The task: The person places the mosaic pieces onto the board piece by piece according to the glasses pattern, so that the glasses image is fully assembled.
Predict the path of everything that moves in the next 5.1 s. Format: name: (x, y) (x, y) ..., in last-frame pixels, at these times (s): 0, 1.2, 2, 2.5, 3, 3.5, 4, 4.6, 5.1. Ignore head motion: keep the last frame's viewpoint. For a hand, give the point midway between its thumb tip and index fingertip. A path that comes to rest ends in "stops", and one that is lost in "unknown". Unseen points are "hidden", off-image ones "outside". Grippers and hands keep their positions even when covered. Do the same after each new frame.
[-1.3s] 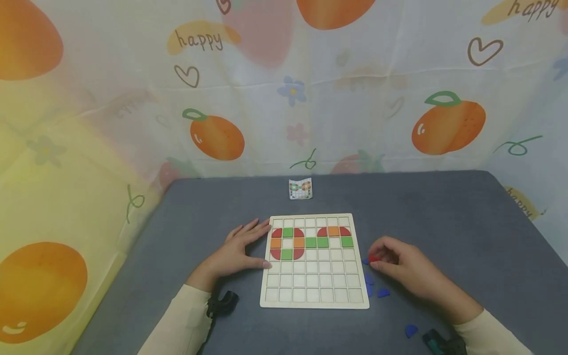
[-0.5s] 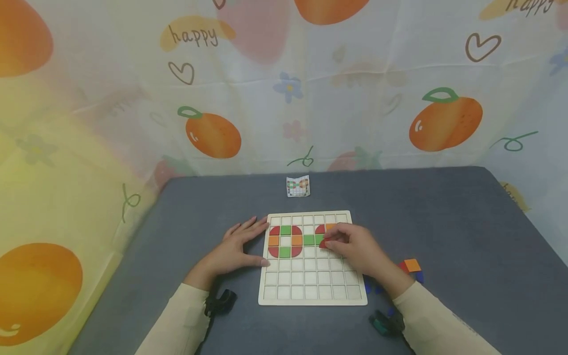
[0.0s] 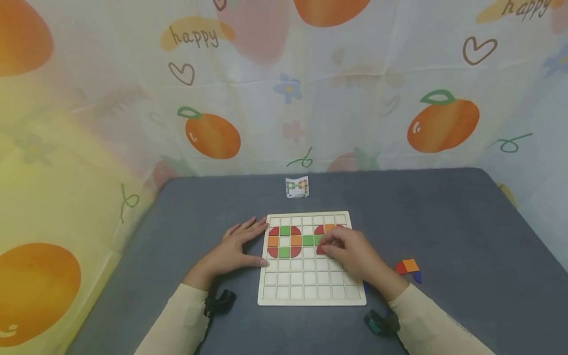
orange square tile: (410, 265) (410, 265) (410, 265) (410, 265) (410, 265) (409, 266) (411, 263) (402, 247) (373, 245)
right hand: (316, 247) (314, 253) (314, 246) (367, 224) (398, 232) (398, 253) (398, 260) (393, 244) (368, 242)

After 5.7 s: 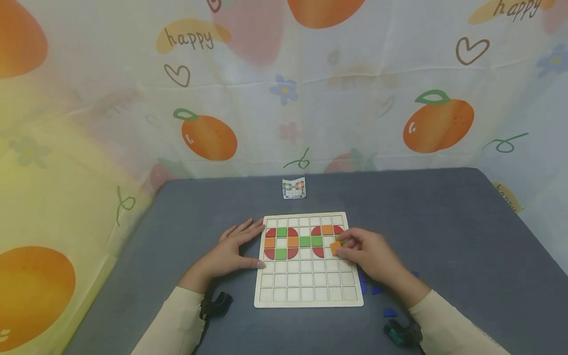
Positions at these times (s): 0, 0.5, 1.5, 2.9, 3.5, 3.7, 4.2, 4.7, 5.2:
red quarter-circle tile: (398, 269) (398, 269) (398, 269) (400, 248) (377, 254) (369, 248) (345, 249) stops
right hand: (331, 247) (323, 250) (377, 243) (387, 249) (371, 249) (362, 246) (339, 247) (336, 248) (345, 235)

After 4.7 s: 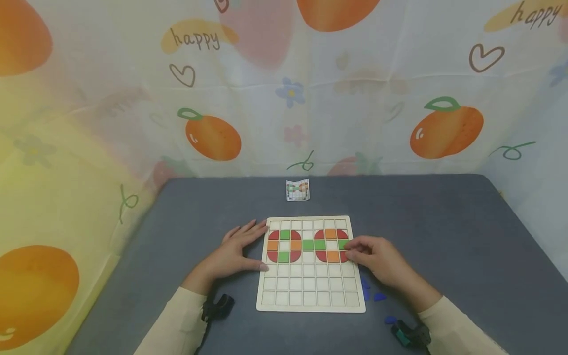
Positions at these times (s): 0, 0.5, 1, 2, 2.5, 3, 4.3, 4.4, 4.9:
blue semicircle tile: (363, 266) (363, 266) (366, 264) (369, 264) (361, 251) (308, 269) (274, 270) stops
right hand: (339, 252) (348, 240) (355, 264) (361, 263) (352, 254) (302, 270) (267, 272) (266, 271) (280, 249)

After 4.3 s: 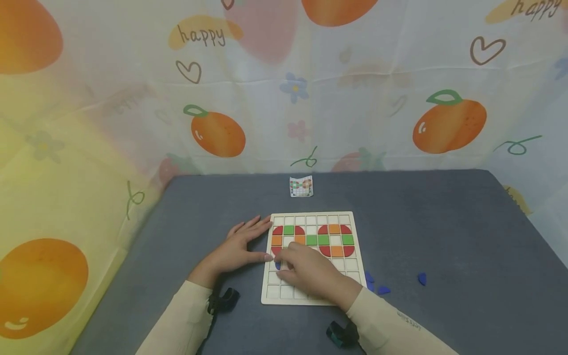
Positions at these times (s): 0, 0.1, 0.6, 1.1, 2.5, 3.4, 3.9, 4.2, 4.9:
blue semicircle tile: (369, 277) (369, 277) hidden hidden (368, 274) (370, 261) (385, 273) (384, 263) (376, 229)
right hand: (271, 267) (270, 266) (284, 243) (326, 232) (360, 272) (362, 263) (375, 272) (372, 264) (368, 230)

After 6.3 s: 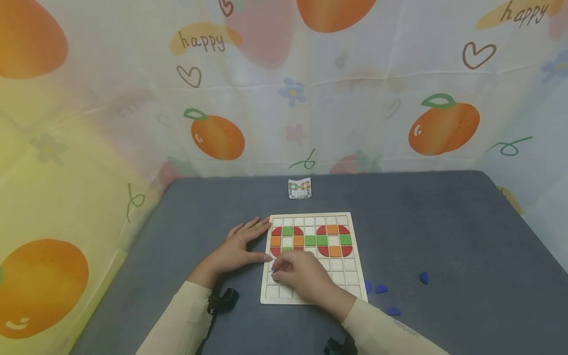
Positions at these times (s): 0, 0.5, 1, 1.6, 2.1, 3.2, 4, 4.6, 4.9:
blue semicircle tile: (368, 287) (368, 287) (368, 287) (368, 287) (368, 287) (371, 285) (369, 264) (341, 268) (266, 241)
right hand: (268, 273) (269, 276) (268, 275) (312, 251) (359, 251) (364, 286) (362, 265) (335, 271) (312, 279)

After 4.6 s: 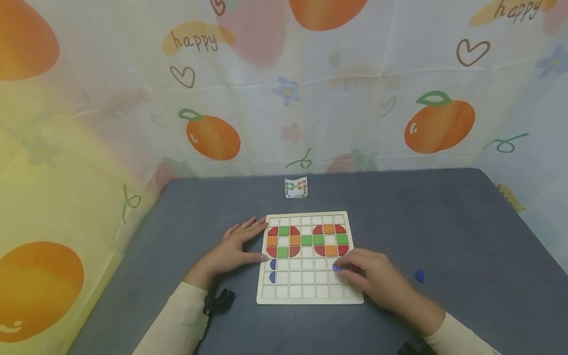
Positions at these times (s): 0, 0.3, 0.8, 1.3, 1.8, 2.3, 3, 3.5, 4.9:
blue semicircle tile: (337, 267) (263, 241) (263, 241) (263, 241) (261, 239) (260, 239) (261, 237) (261, 235) (263, 232)
right hand: (331, 270) (308, 279) (288, 268) (264, 246) (255, 239) stops

